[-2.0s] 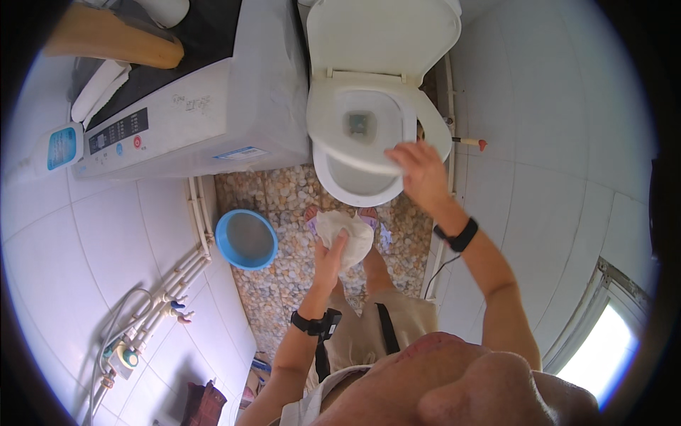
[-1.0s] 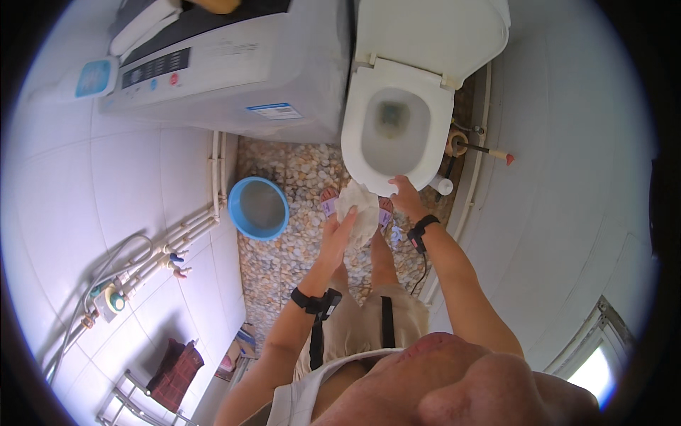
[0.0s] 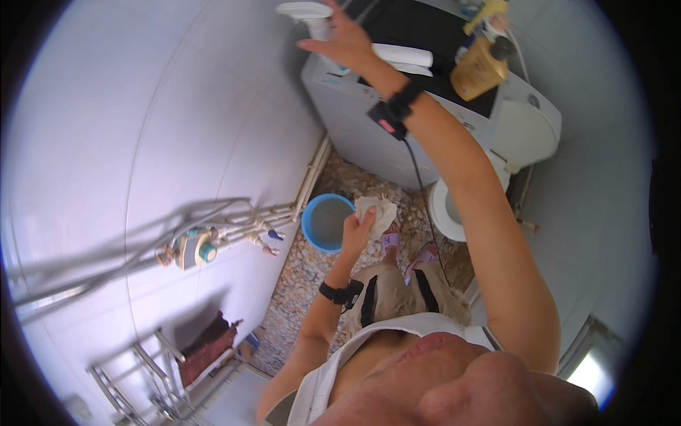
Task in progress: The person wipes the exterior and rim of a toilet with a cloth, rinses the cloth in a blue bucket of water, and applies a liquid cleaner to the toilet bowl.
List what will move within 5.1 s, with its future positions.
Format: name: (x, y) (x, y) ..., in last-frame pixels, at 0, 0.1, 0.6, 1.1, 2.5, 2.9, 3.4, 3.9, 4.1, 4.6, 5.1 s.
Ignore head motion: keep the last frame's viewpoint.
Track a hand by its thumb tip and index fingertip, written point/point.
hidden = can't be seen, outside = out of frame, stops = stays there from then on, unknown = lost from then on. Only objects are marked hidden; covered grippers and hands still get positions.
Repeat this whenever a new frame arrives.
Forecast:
white cleaning cloth: (376, 214) (383, 213) (417, 244) (443, 237) (448, 229) (449, 230) (448, 230) (453, 227) stops
white spray bottle with blue label: (322, 35) (313, 35) (472, 230) (504, 187) (491, 198) (481, 202) (493, 201) (508, 193) (515, 198) (500, 184) (502, 185)
left hand: (374, 206)/(378, 215) (375, 208)/(378, 216) (419, 238)/(415, 244) (444, 233)/(440, 238) (450, 227)/(448, 230) (449, 227)/(447, 230) (448, 226)/(446, 230) (453, 224)/(450, 226) (457, 224)/(453, 226) stops
right hand: (314, 37)/(323, 8) (306, 51)/(310, 19) (479, 215)/(483, 199) (514, 169)/(514, 170) (507, 173)/(505, 178) (490, 175)/(489, 179) (505, 171)/(504, 176) (505, 170)/(511, 172) (511, 174)/(517, 174) (496, 162)/(502, 161) (498, 166)/(504, 166)

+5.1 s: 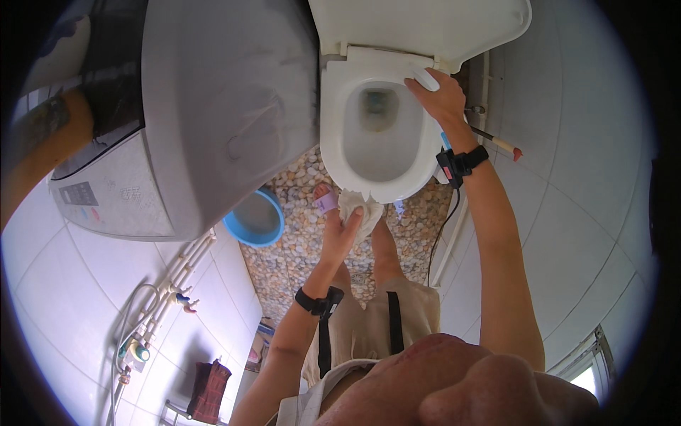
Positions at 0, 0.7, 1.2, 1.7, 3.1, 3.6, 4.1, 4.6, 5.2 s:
white cleaning cloth: (361, 212) (358, 221) (347, 226) (347, 229) (352, 232) (351, 236) (337, 239) (334, 238) (239, 282)
white spray bottle with blue label: (434, 104) (493, 114) (433, 137) (379, 129) (449, 174) (435, 235) (409, 229) (444, 250) hidden
left hand: (360, 212)/(357, 205) (356, 220)/(357, 215) (346, 226)/(349, 222) (345, 229)/(343, 221) (350, 234)/(353, 232) (350, 236)/(353, 233) (337, 237)/(340, 237) (323, 241)/(329, 237) (232, 284)/(244, 281)
right hand: (409, 81)/(426, 74) (500, 70)/(504, 76) (428, 94)/(433, 99) (347, 91)/(368, 78) (445, 136)/(452, 132) (411, 223)/(418, 214) (371, 214)/(377, 208) (429, 234)/(431, 223) unknown

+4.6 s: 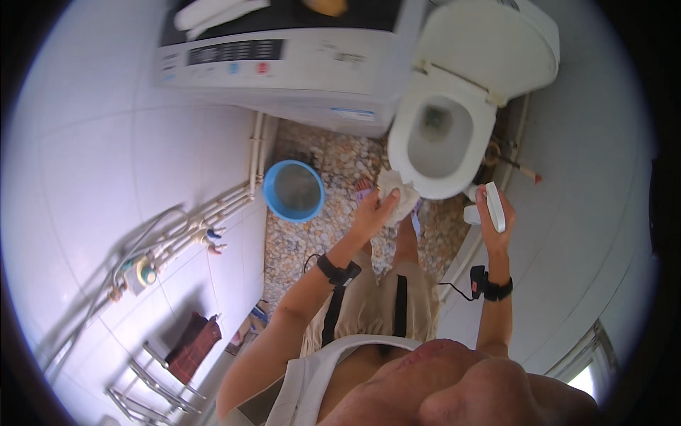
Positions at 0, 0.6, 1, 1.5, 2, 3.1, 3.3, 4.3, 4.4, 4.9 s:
white cleaning cloth: (397, 196) (303, 217) (272, 221) (274, 192) (367, 228) (525, 56) (471, 34) (446, 55) (463, 73) (440, 60)
white spray bottle with blue label: (484, 211) (89, 100) (123, 56) (99, 61) (112, 59) hidden hidden hidden hidden hidden
left hand: (390, 194)/(391, 197) (297, 216)/(306, 220) (266, 223)/(276, 220) (261, 191)/(270, 186) (363, 228)/(367, 216) outside outside outside stops
right hand: (475, 194)/(477, 188) (53, 101)/(60, 81) (81, 64)/(87, 40) (115, 76)/(103, 39) (362, 252)/(370, 207) (506, 56)/(515, 51) (455, 39)/(462, 28) (449, 66)/(440, 52) (465, 83)/(456, 69) (444, 74)/(436, 63)

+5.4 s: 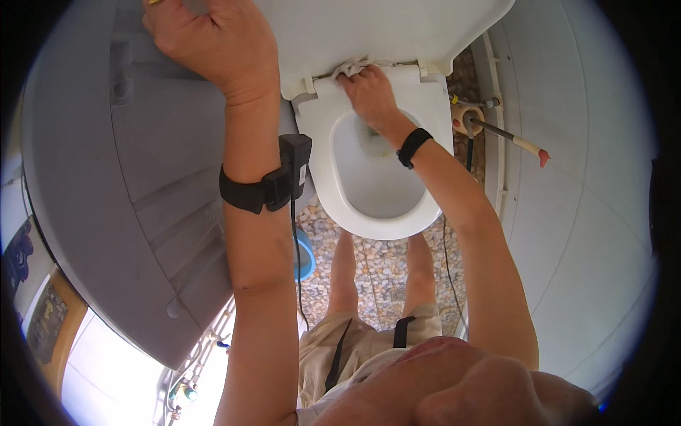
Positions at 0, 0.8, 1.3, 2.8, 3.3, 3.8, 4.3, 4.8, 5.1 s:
white cleaning cloth: (352, 69) (391, 68) (317, 77) (332, 81) (356, 71) (347, 74) (395, 68) (374, 61) (363, 68)
left hand: outside outside (307, 103)/(302, 93) (320, 87)/(317, 82) (338, 81)/(336, 86) (330, 83)/(329, 85) (389, 84)/(386, 82) (379, 75)/(383, 73) (376, 78)/(371, 79)
right hand: (355, 80)/(351, 79) (408, 70)/(399, 64) (331, 89)/(322, 81) (345, 94)/(335, 80) (392, 85)/(380, 74) (416, 121)/(407, 101) (434, 154)/(426, 135) (442, 169)/(435, 150) (453, 185)/(447, 166)

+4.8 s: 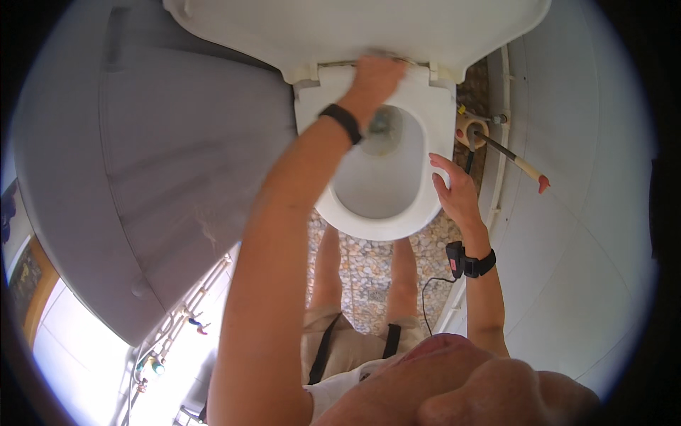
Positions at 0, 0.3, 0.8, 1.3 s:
white cleaning cloth: (387, 56) (374, 61) (416, 66) (415, 68)
left hand: (390, 72)/(394, 70) (387, 75)/(381, 74) (405, 80)/(405, 71) (400, 74)/(388, 73)
right hand: (439, 179)/(435, 158) (446, 197)/(444, 177) (447, 209)/(444, 190) (445, 215)/(442, 197)

